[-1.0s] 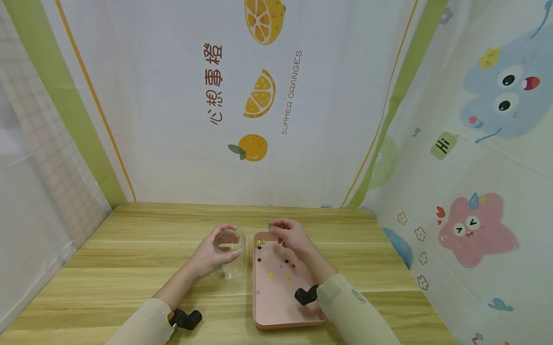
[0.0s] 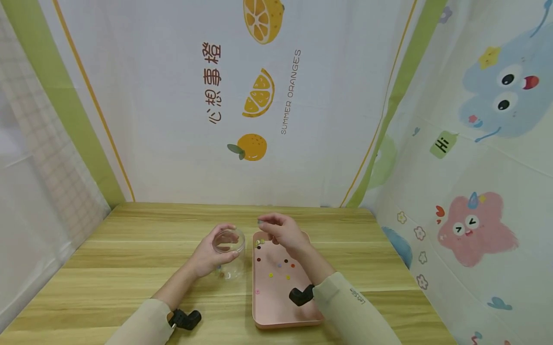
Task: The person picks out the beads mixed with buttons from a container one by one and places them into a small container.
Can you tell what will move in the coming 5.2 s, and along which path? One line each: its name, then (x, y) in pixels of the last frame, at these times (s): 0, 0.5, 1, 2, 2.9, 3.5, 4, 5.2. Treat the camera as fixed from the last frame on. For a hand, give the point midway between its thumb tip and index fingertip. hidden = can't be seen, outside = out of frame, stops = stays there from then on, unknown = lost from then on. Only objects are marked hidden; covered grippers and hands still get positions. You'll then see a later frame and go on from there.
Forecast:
light blue bead: (260, 222) (255, 221) (249, 220) (241, 222) (232, 227) hidden hidden (221, 270)
right hand: (254, 223) (249, 222) (243, 222) (234, 223) (226, 230) (231, 227) (240, 224) (259, 225)

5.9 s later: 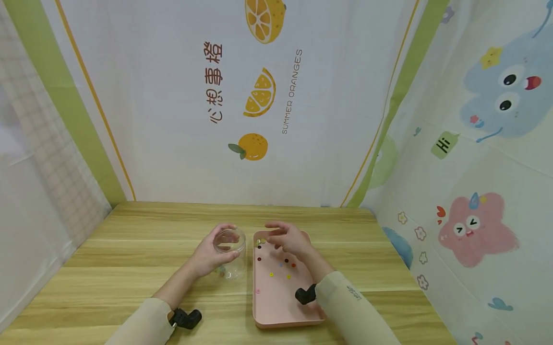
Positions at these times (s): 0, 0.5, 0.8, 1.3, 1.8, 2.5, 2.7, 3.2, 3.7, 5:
amber yellow bead: (264, 241) (264, 241) (264, 241) (264, 241) (264, 241) (263, 242) (264, 242) (266, 241) (269, 238) (266, 229)
right hand: (261, 233) (260, 237) (258, 240) (257, 242) (257, 244) (259, 245) (259, 246) (261, 243) (264, 240) (261, 229)

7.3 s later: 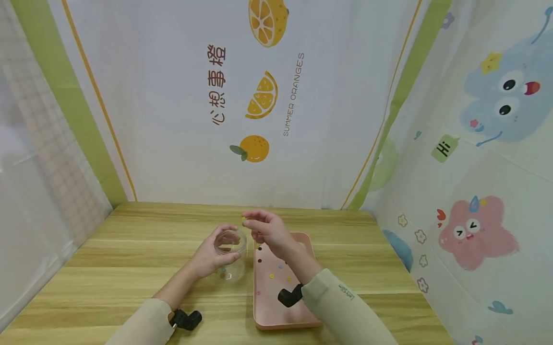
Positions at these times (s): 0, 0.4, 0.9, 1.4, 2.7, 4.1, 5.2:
right hand: (238, 220) (235, 222) (230, 227) (230, 224) (257, 222) (263, 222) (261, 230)

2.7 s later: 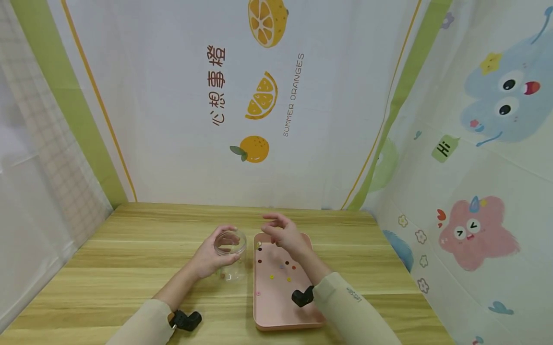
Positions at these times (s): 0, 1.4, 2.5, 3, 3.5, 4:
right hand: (257, 223) (263, 222) (261, 231) (257, 237) (255, 245) (254, 248)

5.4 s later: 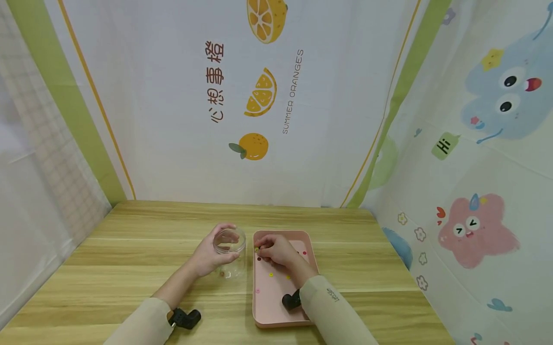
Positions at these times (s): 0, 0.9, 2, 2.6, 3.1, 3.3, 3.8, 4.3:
yellow-green bead: (257, 247) (259, 244) (268, 228) (266, 222) (258, 218) (255, 217) (244, 219) (236, 224)
right hand: (251, 251) (254, 245) (263, 229) (262, 223) (254, 220) (250, 219) (239, 220) (231, 226)

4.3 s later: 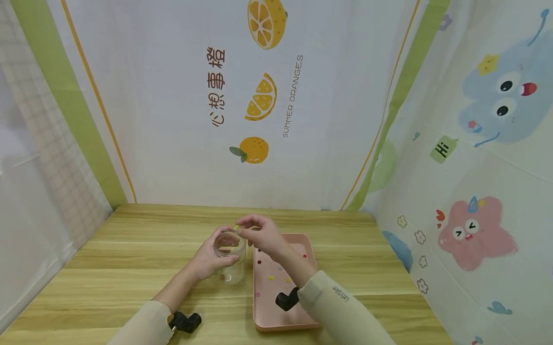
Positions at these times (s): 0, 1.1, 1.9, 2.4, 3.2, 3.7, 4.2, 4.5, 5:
right hand: (232, 229) (247, 223) (263, 224) (268, 227) (268, 236) (261, 240) (255, 244) stops

